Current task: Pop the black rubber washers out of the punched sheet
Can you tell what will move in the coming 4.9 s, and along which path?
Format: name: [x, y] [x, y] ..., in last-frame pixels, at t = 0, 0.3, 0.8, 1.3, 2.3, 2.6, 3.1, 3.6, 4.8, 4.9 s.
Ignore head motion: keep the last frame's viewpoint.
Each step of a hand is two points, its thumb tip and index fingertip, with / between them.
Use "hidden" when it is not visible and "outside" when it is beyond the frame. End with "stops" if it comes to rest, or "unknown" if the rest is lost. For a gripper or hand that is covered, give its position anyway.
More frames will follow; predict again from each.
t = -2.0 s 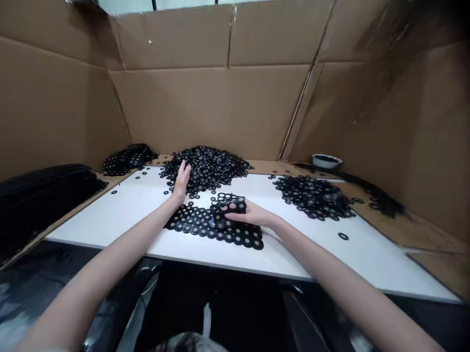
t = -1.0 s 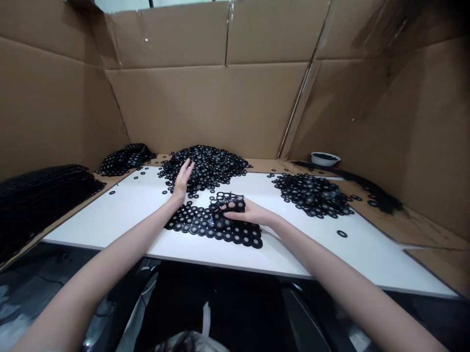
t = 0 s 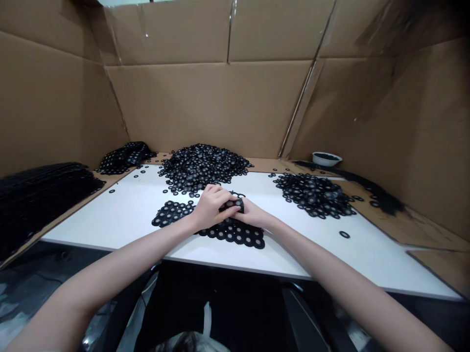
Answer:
left hand: [238, 208]/[237, 203] [233, 198]/[230, 206] [226, 190]/[226, 195] unknown
right hand: [228, 213]/[222, 209] [223, 212]/[223, 213] [223, 211]/[218, 210] [223, 215]/[214, 210] [223, 215]/[214, 208] [223, 215]/[215, 208] [231, 193]/[230, 201] [234, 190]/[232, 198] [229, 211]/[229, 200] [229, 210]/[230, 201]

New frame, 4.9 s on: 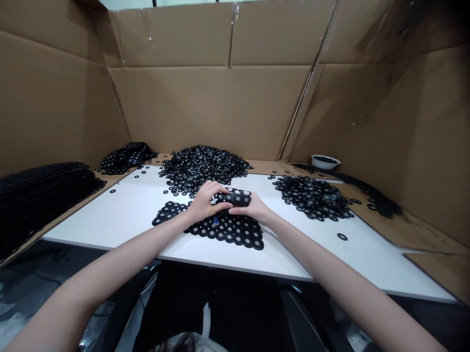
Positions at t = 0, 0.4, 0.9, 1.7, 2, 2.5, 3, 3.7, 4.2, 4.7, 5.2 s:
left hand: [232, 205]/[229, 196] [231, 203]/[225, 199] [225, 199]/[222, 202] [228, 200]/[232, 195] [229, 200]/[229, 201] [226, 196]/[224, 202] [225, 194]/[223, 199] [219, 189]/[218, 193] [217, 188]/[217, 192] [217, 188]/[217, 192] [206, 182]/[206, 186]

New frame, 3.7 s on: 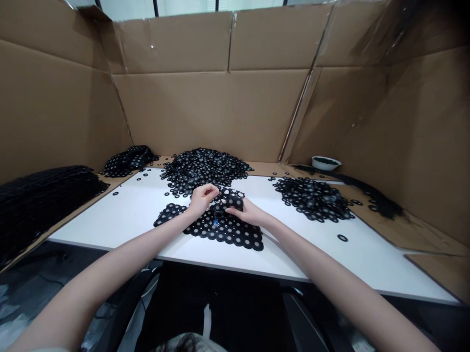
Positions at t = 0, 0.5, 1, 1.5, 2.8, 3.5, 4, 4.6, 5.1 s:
left hand: [219, 191]/[218, 195] [217, 189]/[216, 193] [217, 190]/[217, 194] [206, 184]/[206, 187] [210, 187]/[209, 184] [216, 194]/[215, 194] [206, 180]/[208, 177] [225, 195]/[229, 186] [234, 207]/[238, 201]
right hand: [225, 208]/[229, 210] [224, 208]/[229, 211] [226, 207]/[224, 210] [229, 211]/[226, 206] [229, 211]/[228, 203] [229, 212]/[228, 205] [228, 212]/[227, 204] [229, 206]/[226, 200] [227, 209]/[227, 209]

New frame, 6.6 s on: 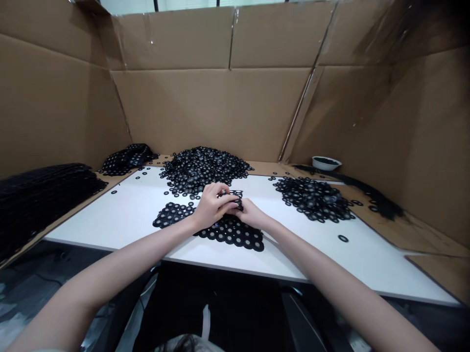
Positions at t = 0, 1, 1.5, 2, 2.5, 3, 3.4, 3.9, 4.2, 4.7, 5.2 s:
left hand: [235, 204]/[237, 199] [223, 190]/[225, 194] [220, 187]/[220, 192] [219, 189]/[216, 193] [216, 191]/[212, 196] [212, 188]/[207, 192] [203, 177]/[202, 176] [207, 182]/[206, 179] [201, 178]/[202, 174] [220, 190]/[224, 187] [230, 210]/[232, 195]
right hand: [226, 210]/[227, 212] [225, 211]/[225, 214] [225, 210]/[227, 215] [227, 213]/[224, 212] [227, 214]/[225, 214] [227, 213]/[224, 211] [227, 213]/[225, 213] [227, 213]/[225, 212] [227, 213]/[226, 213] [230, 205]/[227, 205] [232, 200]/[228, 202]

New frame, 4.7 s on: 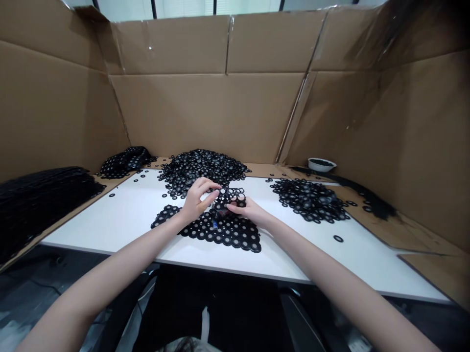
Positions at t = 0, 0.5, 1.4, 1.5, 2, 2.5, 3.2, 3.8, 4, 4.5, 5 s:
left hand: [218, 192]/[221, 189] [228, 211]/[230, 197] [228, 207]/[226, 201] [228, 207]/[225, 201] [227, 206]/[223, 204] [226, 203]/[224, 204] [227, 206]/[228, 201] [222, 199]/[220, 202] [219, 196]/[216, 198] [208, 188]/[206, 191] [213, 197]/[212, 200]
right hand: [227, 206]/[225, 207] [230, 202]/[226, 203] [229, 197]/[228, 204] [230, 197]/[228, 205] [229, 197]/[229, 206] [229, 198]/[226, 204] [226, 212]/[226, 209] [224, 212]/[228, 212] [222, 213]/[229, 212] [224, 217]/[227, 213] [224, 217]/[225, 211]

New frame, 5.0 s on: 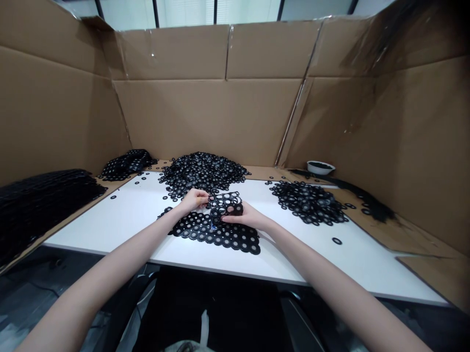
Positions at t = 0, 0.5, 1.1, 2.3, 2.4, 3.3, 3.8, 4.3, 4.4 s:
left hand: [213, 199]/[211, 202] [207, 188]/[206, 188] [197, 178]/[189, 167] [234, 211]/[236, 205] [233, 210]/[234, 206] [225, 197]/[225, 204] [220, 192]/[221, 197] [207, 184]/[209, 188] [209, 185]/[210, 189]
right hand: [223, 219]/[225, 213] [223, 219]/[225, 213] [223, 219]/[224, 214] [223, 223]/[221, 216] [221, 222]/[221, 218] [219, 219]/[224, 221] [217, 216]/[231, 219] [223, 209]/[218, 218] [224, 208]/[218, 217]

